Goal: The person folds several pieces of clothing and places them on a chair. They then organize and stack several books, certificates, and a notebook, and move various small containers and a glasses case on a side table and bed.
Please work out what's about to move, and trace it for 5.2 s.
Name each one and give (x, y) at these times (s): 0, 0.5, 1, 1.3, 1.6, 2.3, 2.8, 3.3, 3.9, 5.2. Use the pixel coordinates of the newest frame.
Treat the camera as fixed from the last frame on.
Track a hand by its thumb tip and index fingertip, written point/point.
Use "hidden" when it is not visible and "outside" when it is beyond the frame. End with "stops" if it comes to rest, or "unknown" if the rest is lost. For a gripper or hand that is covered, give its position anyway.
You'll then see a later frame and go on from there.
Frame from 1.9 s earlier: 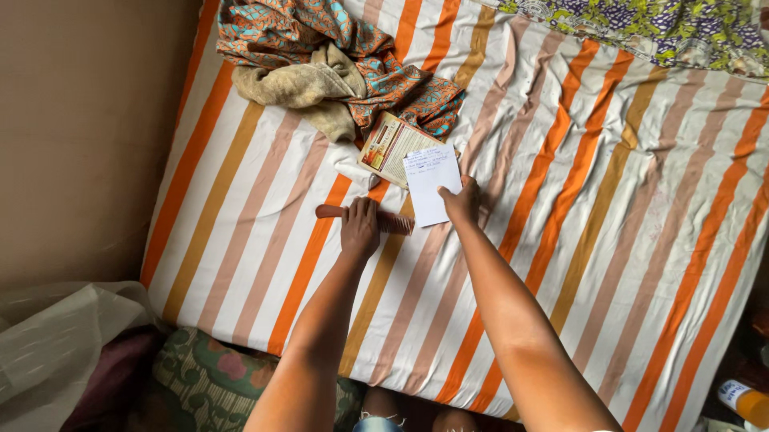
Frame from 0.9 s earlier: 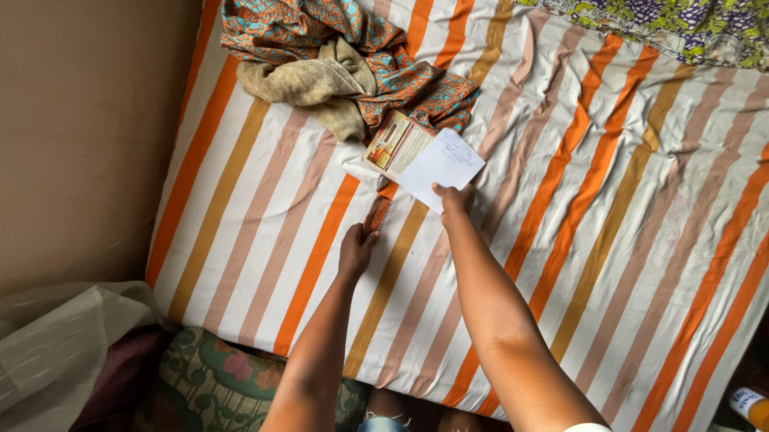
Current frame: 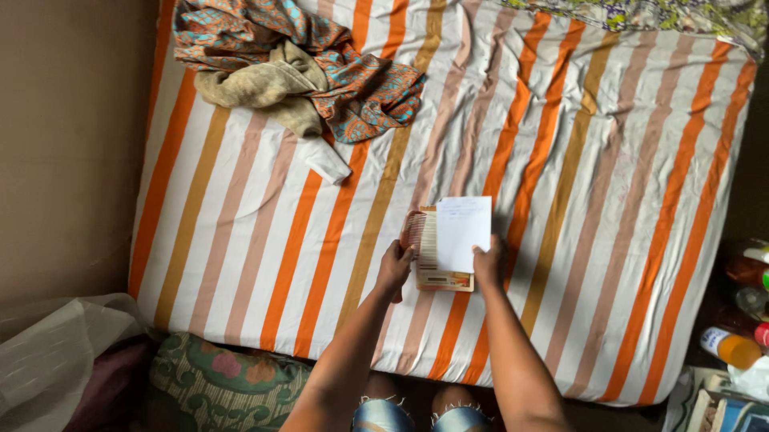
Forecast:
brown comb: (406, 246) (413, 251) (453, 282) (493, 308) (562, 351) (593, 422) outside outside outside outside
white handwritten paper: (463, 233) (447, 257) (461, 295) (499, 318) (568, 360) outside outside outside outside outside
orange-edged paperback book: (442, 251) (445, 245) (461, 281) (505, 306) (580, 358) outside outside outside outside outside
left hand: (413, 247)/(408, 255) (414, 243)/(415, 245) (443, 277)/(431, 271) (493, 311)/(469, 291) (564, 359)/(530, 324) outside/(570, 392) outside/(575, 408) outside outside outside
right hand: (474, 246)/(486, 236) (453, 259)/(469, 247) (468, 297)/(470, 284) (511, 322)/(512, 307) (582, 366)/(576, 353) outside outside outside outside outside

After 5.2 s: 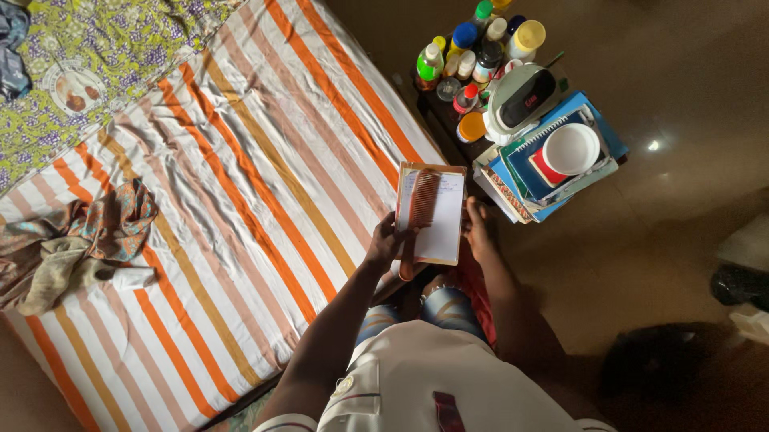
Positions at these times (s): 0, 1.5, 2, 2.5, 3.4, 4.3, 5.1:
brown comb: (417, 220) (476, 195) (488, 193) (534, 176) (532, 166) stops
white handwritten paper: (436, 216) (490, 200) (501, 196) (539, 185) (538, 165) (542, 173) (542, 173)
orange-edged paperback book: (431, 214) (486, 192) (498, 190) (540, 174) (544, 150) stops
white round plastic tub: (571, 149) (569, 147) (597, 154) (605, 160) (574, 155) stops
small red booklet: (552, 167) (548, 167) (567, 167) (575, 176) (550, 176) (557, 171) (557, 171)
left hand: (413, 231)/(413, 214) (481, 197)/(474, 186) (494, 194)/(485, 182) (536, 175)/(530, 160) (518, 175)/(519, 165) (378, 205)/(385, 194) (206, 390)/(223, 341)
right hand: (471, 200)/(465, 202) (561, 172)/(560, 176) (580, 176)/(577, 171) (594, 187)/(591, 181) (566, 177)/(565, 177) (430, 176)/(426, 176) (272, 324)/(246, 321)

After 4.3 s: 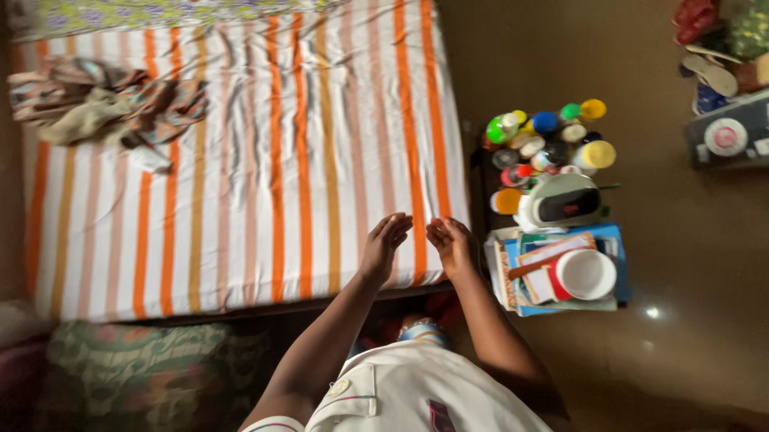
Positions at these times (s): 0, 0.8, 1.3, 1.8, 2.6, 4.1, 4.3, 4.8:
folded white tissue: (149, 158) (149, 158) (149, 158) (149, 158) (149, 158) (149, 158) (150, 158) (173, 206)
left hand: (392, 220)/(403, 215) (160, 287)/(200, 255) (138, 305)/(165, 266) (131, 306)/(153, 264) (37, 257)/(64, 223) (164, 172)/(169, 183) (166, 169)/(168, 179) (183, 222)/(184, 225)
right hand: (448, 222)/(446, 221) (250, 265)/(230, 249) (219, 252)/(191, 249) (209, 238)/(181, 243) (103, 203)/(82, 208) (202, 237)/(220, 222) (206, 240)/(222, 224) (208, 240)/(218, 221)

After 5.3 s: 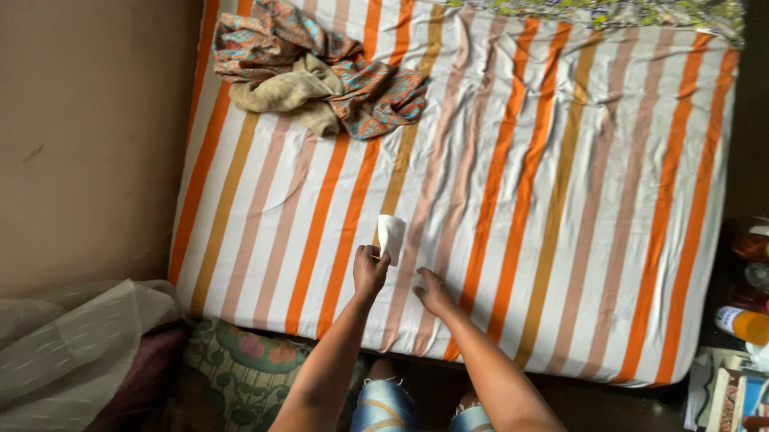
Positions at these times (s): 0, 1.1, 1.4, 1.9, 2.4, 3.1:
folded white tissue: (390, 239) (690, 336) (741, 358) outside outside outside
left hand: (386, 255)/(378, 256) (652, 336)/(637, 328) (697, 354)/(687, 343) outside/(762, 383) outside (767, 381)/(759, 375)
right hand: (414, 288)/(419, 269) (609, 340)/(601, 334) (609, 350)/(609, 341) (673, 370)/(662, 363) outside (747, 390)/(746, 386)

